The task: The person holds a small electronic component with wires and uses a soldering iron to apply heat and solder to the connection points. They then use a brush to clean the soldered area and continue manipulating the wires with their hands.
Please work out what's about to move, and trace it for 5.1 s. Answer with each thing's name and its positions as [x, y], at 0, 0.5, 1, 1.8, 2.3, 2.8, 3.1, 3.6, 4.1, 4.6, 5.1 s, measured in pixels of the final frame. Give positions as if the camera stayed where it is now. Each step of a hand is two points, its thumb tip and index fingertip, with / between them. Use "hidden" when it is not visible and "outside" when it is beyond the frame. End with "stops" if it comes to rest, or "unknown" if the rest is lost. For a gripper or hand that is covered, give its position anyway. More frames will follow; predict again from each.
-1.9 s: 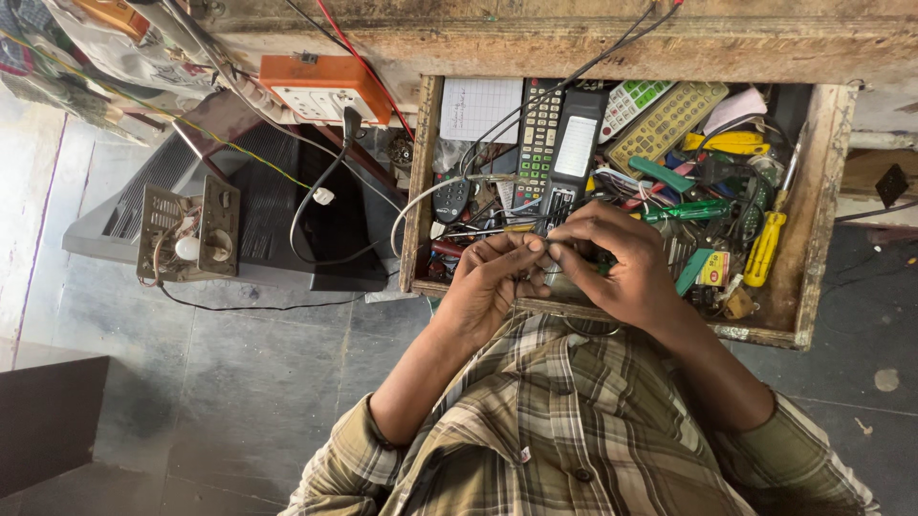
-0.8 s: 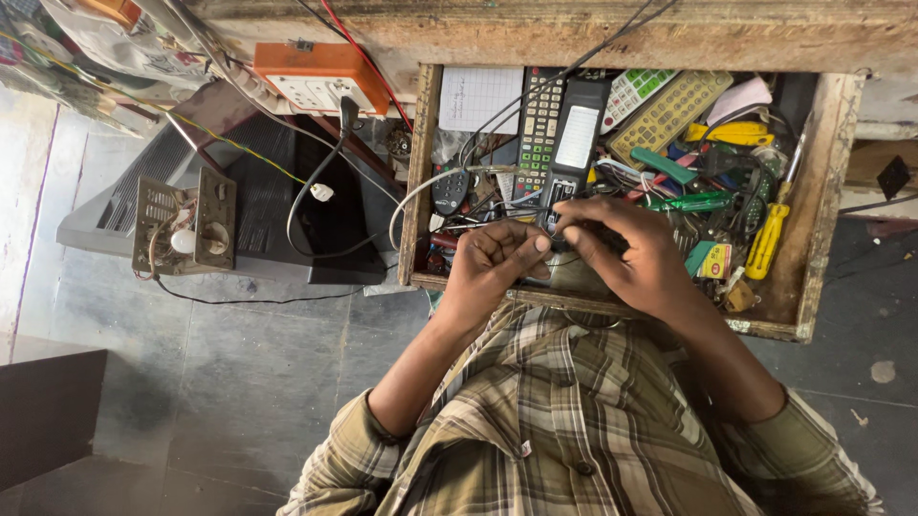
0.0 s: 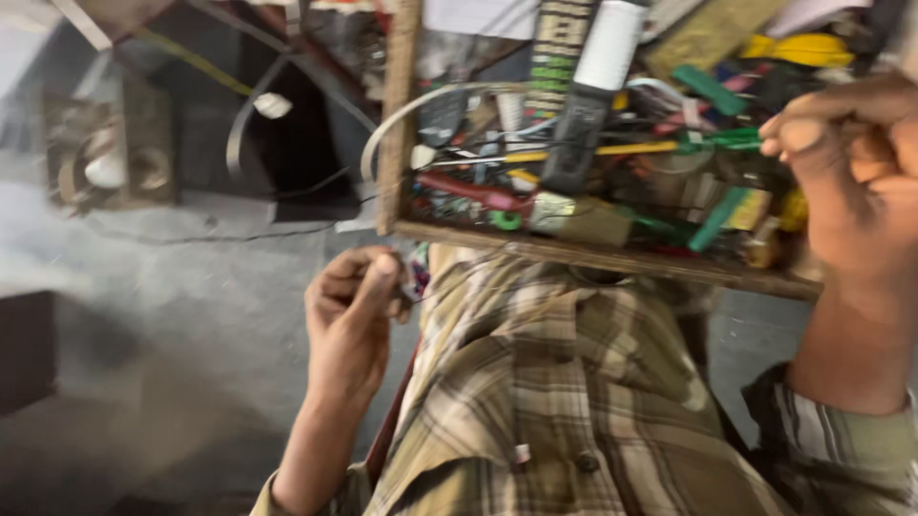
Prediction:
thin black wire: [531, 222] [514, 242] [520, 227] [460, 253] [454, 271] stops
slim metal blade tool: hidden hidden [697, 110] [535, 192] [441, 239] [441, 242] [445, 238] [445, 231] stops
left hand: [387, 261]/[395, 259] [406, 253]/[410, 249] [414, 247]/[418, 243] [425, 245]/[435, 237] [428, 241]/[439, 234] [420, 237]/[432, 226] [425, 233]/[433, 225] stops
right hand: [794, 140]/[796, 124] outside [677, 172]/[688, 149] [584, 228]/[587, 197] [460, 247]/[446, 226] [457, 258]/[439, 238] [460, 247]/[449, 230] [474, 234]/[445, 219] [485, 238]/[449, 220] [494, 237]/[457, 217] [497, 240]/[456, 217]

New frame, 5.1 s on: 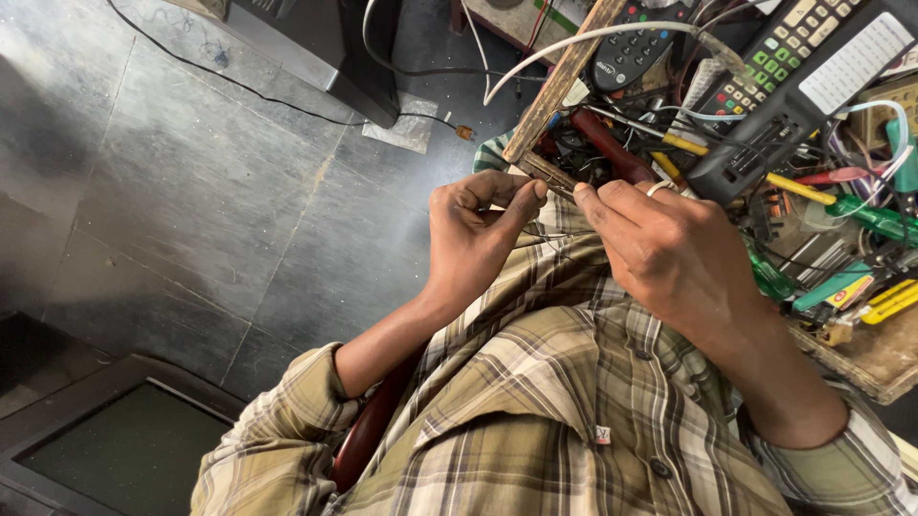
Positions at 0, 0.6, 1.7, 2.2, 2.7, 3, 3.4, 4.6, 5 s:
slim metal blade tool: [568, 192] [568, 191] [571, 197] [569, 197] [568, 198] [568, 199] [569, 200] [615, 187] [616, 180]
right hand: [611, 226]/[584, 187] [603, 233]/[591, 208] [613, 228]/[588, 192] [611, 229]/[588, 193] [610, 230]/[588, 193] [611, 228]/[587, 197] [605, 239]/[586, 200] [578, 195]/[580, 142] [576, 196]/[585, 133]

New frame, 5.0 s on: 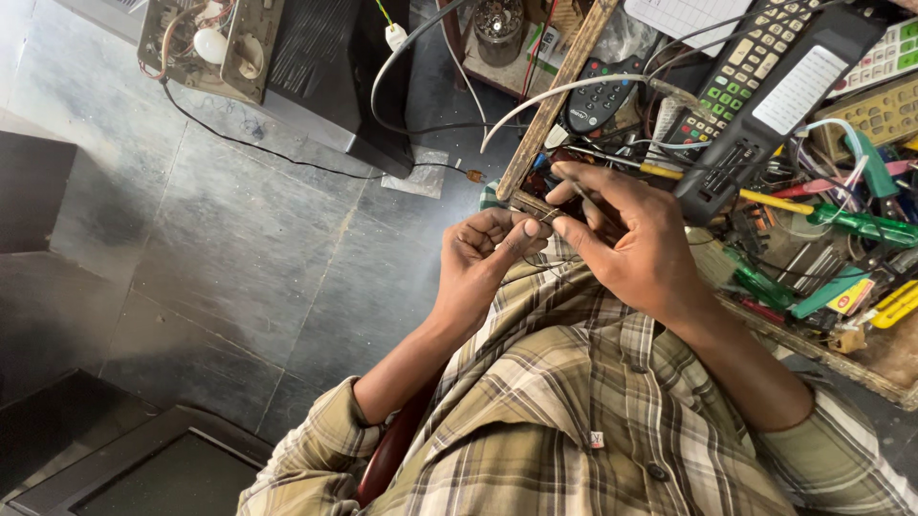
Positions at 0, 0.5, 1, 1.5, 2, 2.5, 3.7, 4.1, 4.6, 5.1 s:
thin black wire: [545, 255] [541, 260] [546, 251] [547, 264] [547, 261] [547, 263] [537, 278] [544, 254] [544, 239] [547, 240]
slim metal blade tool: [592, 204] [581, 218] [595, 210] [602, 212] [593, 211] [599, 216] [594, 231] stops
left hand: [528, 225]/[536, 226] [526, 224]/[534, 225] [533, 229]/[540, 223] [538, 239]/[548, 239] [537, 240]/[548, 240] [539, 241]/[549, 242] [530, 232]/[537, 233] [532, 233]/[540, 235] [531, 230]/[539, 232] [542, 237]/[548, 234]
right hand: [559, 221]/[558, 165] [551, 226]/[557, 198] [556, 217]/[564, 188] [566, 217]/[559, 189] [560, 223]/[555, 197] [562, 228]/[554, 195] [562, 232]/[561, 209] stops

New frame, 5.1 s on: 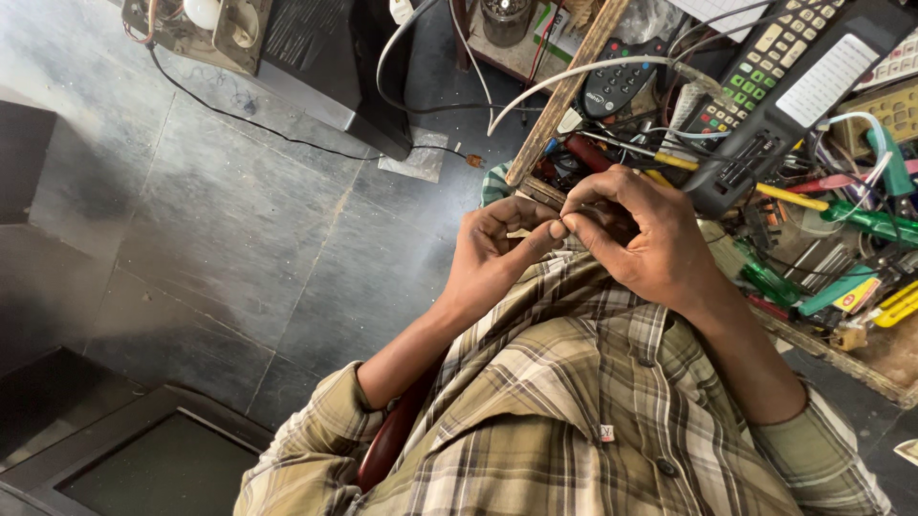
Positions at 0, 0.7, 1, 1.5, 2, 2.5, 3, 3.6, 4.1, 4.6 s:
thin black wire: [559, 229] [552, 232] [556, 230] [573, 235] [580, 240] [580, 242] [579, 241] [582, 228] stops
slim metal blade tool: [614, 218] [610, 177] [600, 216] [592, 224] [599, 229] [601, 228] [599, 229] [600, 227] [596, 225] [592, 224]
left hand: [554, 227]/[559, 224] [542, 216]/[546, 215] [550, 220]/[550, 223] [567, 231]/[568, 231] stops
right hand: [569, 219]/[579, 197] [620, 192]/[603, 167] [615, 241]/[616, 215] [602, 250]/[607, 225] [604, 251]/[610, 229] [607, 249]/[611, 225] [608, 252]/[613, 236] [610, 254]/[613, 243] [606, 251]/[607, 232] [600, 247]/[602, 234]

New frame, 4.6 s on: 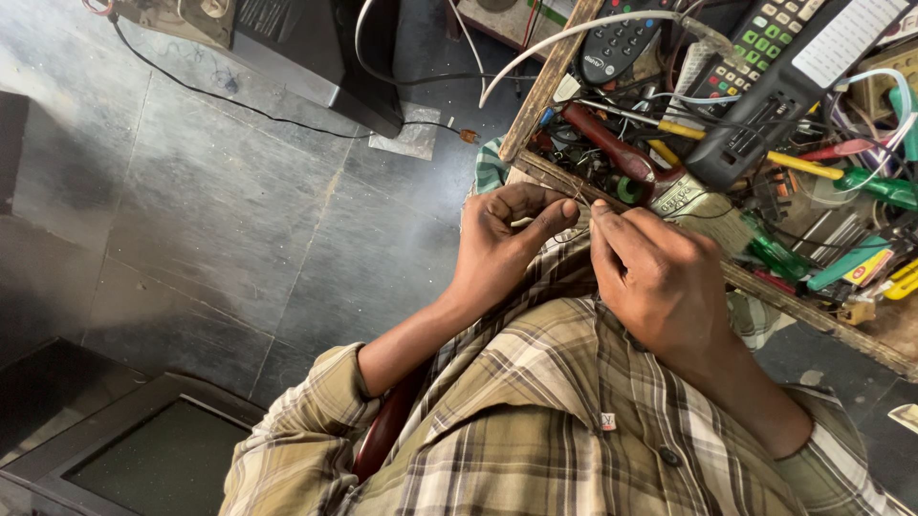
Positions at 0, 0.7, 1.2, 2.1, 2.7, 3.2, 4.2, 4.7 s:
slim metal blade tool: [587, 201] [588, 202] [591, 199] [606, 212] [588, 207] [588, 205] [590, 205] [612, 225]
right hand: [596, 226]/[598, 211] [598, 223]/[599, 211] [601, 234]/[596, 204] [612, 236]/[616, 232] [598, 227]/[599, 218] [598, 226]/[599, 214] [611, 241]/[602, 207] [628, 250]/[627, 223]

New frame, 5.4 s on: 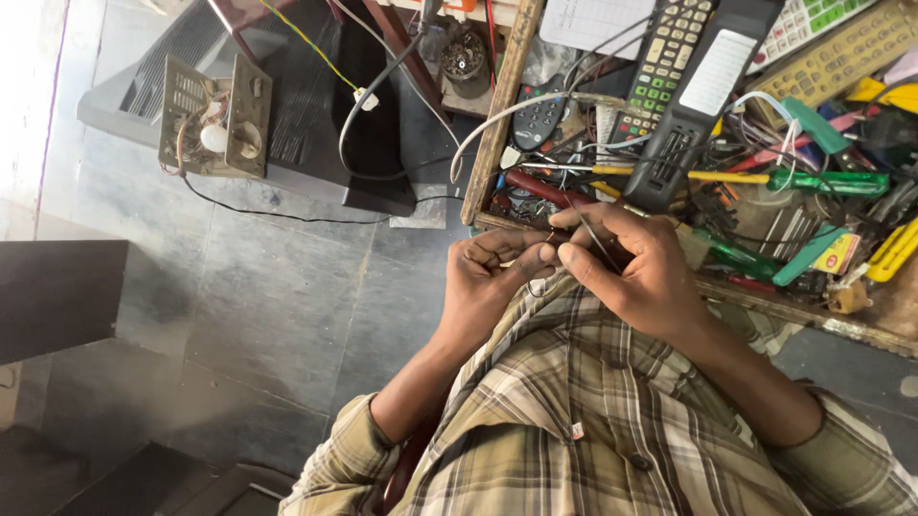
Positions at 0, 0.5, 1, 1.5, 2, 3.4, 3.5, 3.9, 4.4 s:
thin black wire: [548, 265] [550, 273] [548, 277] [549, 275] [549, 278] [486, 253] [475, 248] [495, 251] [571, 251]
slim metal blade tool: [597, 241] [595, 249] [584, 258] [596, 247] [593, 254] [752, 273] [714, 284] [605, 258] [690, 233]
left hand: [544, 251]/[550, 241] [549, 256]/[555, 248] [550, 261]/[556, 250] [547, 260]/[553, 249] [548, 266]/[554, 255] [417, 217]/[434, 212] [406, 213]/[423, 211] [436, 223]/[445, 213] [491, 247]/[501, 243]
right hand: [568, 252]/[559, 224] [565, 255]/[555, 233] [566, 264]/[546, 233] [567, 253]/[560, 228] [564, 255]/[565, 243] [720, 271]/[719, 255] [673, 284]/[673, 265] [610, 281]/[593, 257] [642, 253]/[646, 252]

